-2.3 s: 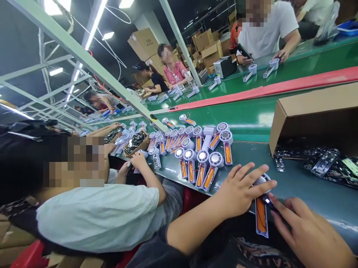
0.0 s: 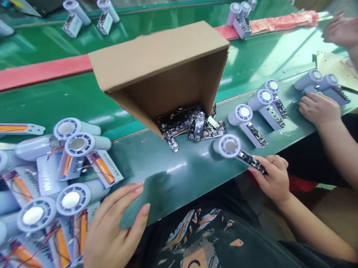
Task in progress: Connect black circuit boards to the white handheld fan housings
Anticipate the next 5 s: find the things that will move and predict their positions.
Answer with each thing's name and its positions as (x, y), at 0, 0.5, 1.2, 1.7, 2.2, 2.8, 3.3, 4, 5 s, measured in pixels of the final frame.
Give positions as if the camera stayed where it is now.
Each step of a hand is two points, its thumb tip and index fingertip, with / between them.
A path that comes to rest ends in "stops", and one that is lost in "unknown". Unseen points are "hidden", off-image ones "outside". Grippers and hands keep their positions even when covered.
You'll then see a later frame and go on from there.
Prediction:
white handheld fan housing: (233, 150) (243, 127) (242, 121) stops
black circuit board: (251, 162) (253, 137) (254, 130) (254, 130) (254, 130) (254, 130) (254, 130) (254, 130) hidden
white handheld fan housing: (76, 210) (76, 210) (110, 200) (163, 184) (161, 184) (158, 179) stops
black circuit board: hidden hidden hidden (190, 148) (149, 222) (153, 208) (155, 205) (151, 215) (150, 216)
left hand: (144, 200)/(146, 189) (129, 205)/(137, 199) (127, 210)/(114, 224) (144, 217)/(145, 210) (153, 220)/(163, 212) (165, 198)/(167, 188) (166, 194)/(170, 191) (163, 199)/(167, 200) (141, 222)/(159, 210)
right hand: (250, 165)/(250, 158) (246, 140)/(257, 127) (194, 166)/(192, 156) (197, 152)/(200, 151) (174, 215)/(171, 204) (174, 193)/(171, 198) (171, 198)/(170, 193) (168, 190)/(169, 195) (167, 190)/(168, 194)

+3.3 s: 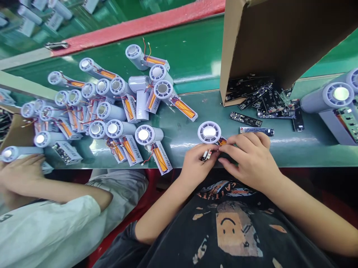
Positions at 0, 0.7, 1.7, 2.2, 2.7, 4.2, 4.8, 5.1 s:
white handheld fan housing: (214, 137) (214, 136) (214, 136) (212, 141) (213, 140) (214, 139) (217, 145) (216, 143)
left hand: (217, 152)/(221, 151) (216, 154)/(219, 155) (202, 160)/(211, 161) (206, 161)/(213, 157) (206, 162)/(215, 155) (211, 160)/(211, 166) (208, 158)/(207, 148) (209, 160)/(213, 151)
right hand: (223, 155)/(222, 151) (222, 149)/(221, 153) (220, 148)/(219, 152) (215, 153)/(216, 158) (214, 155)/(215, 158) (215, 160)/(211, 163) (219, 155)/(217, 156) (217, 154)/(217, 157)

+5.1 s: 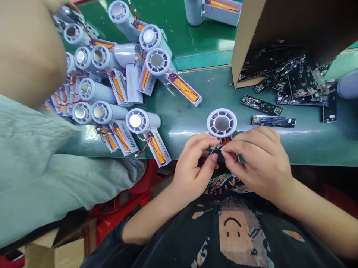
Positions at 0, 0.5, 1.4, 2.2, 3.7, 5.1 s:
black circuit board: (213, 152) (213, 153) (214, 155) (210, 157) (213, 153) (239, 166)
left hand: (215, 154)/(220, 145) (215, 156)/(224, 143) (217, 158)/(225, 145) (220, 157)/(220, 157) (216, 154)/(221, 146) (227, 149)/(231, 152)
right hand: (225, 148)/(226, 151) (225, 147)/(225, 150) (226, 149)/(229, 138) (225, 154)/(217, 152) (225, 149)/(227, 155) (235, 176)/(230, 181)

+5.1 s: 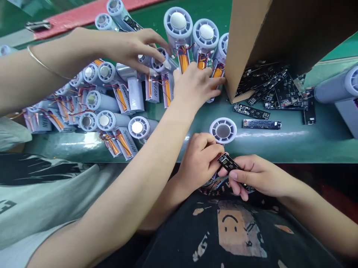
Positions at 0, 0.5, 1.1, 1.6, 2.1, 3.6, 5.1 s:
white handheld fan housing: (222, 139) (218, 146) (216, 142) (217, 138) (220, 146) (222, 152) (222, 154)
black circuit board: (230, 165) (229, 162) (229, 155) (228, 151) (236, 149) (232, 153) (241, 155)
left hand: (220, 151)/(224, 153) (194, 77)/(207, 82) (215, 146)/(216, 147) (214, 157)/(217, 149) (176, 177)/(185, 162) (221, 157)/(227, 144) (226, 153)/(228, 143)
right hand: (226, 174)/(223, 179) (223, 168)/(229, 176) (222, 159)/(228, 167) (223, 155)/(226, 154) (231, 152)/(230, 146) (236, 157)/(230, 154) (258, 158)/(256, 155)

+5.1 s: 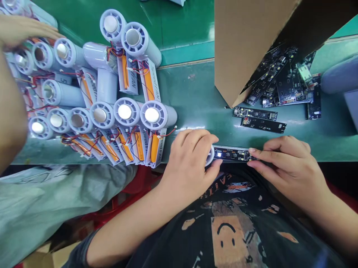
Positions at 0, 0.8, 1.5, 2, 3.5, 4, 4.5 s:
white handheld fan housing: (211, 155) (219, 155) (223, 157) (216, 160) (210, 163) stops
black circuit board: (233, 155) (242, 151) (240, 157) (233, 161) (224, 164) stops
left hand: (215, 155)/(217, 143) (220, 159)/(220, 144) (220, 157)/(218, 160) (211, 165)/(212, 165) (212, 162)/(214, 149) (211, 161)/(214, 150) (211, 162)/(216, 151)
right hand: (252, 159)/(250, 155) (233, 154)/(226, 148) (230, 160)/(227, 154) (228, 163)/(224, 160) (225, 167)/(220, 161) (221, 164)/(217, 160) (220, 164)/(216, 160)

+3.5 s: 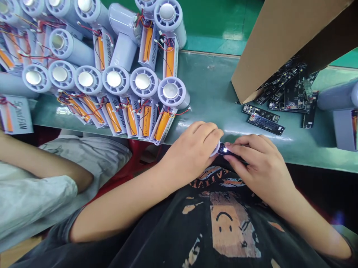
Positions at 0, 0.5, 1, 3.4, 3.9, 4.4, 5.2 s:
white handheld fan housing: (216, 148) (217, 149) (216, 149) (353, 109) hidden hidden hidden
black circuit board: (228, 151) (227, 151) (228, 152) (356, 129) hidden hidden hidden
white handheld fan housing: (169, 103) (169, 103) (169, 103) (177, 105) (170, 105) (179, 113) (221, 130)
black circuit board: (261, 113) (261, 113) (261, 113) (261, 113) (261, 113) (261, 113) (270, 116)
left hand: (218, 147)/(222, 136) (217, 147)/(222, 137) (216, 149)/(223, 139) (185, 133)/(194, 130) (146, 121)/(155, 115) (188, 150)/(179, 140) (208, 136)/(223, 141)
right hand: (229, 154)/(225, 148) (226, 151)/(221, 147) (223, 152)/(220, 148) (334, 128)/outside unknown

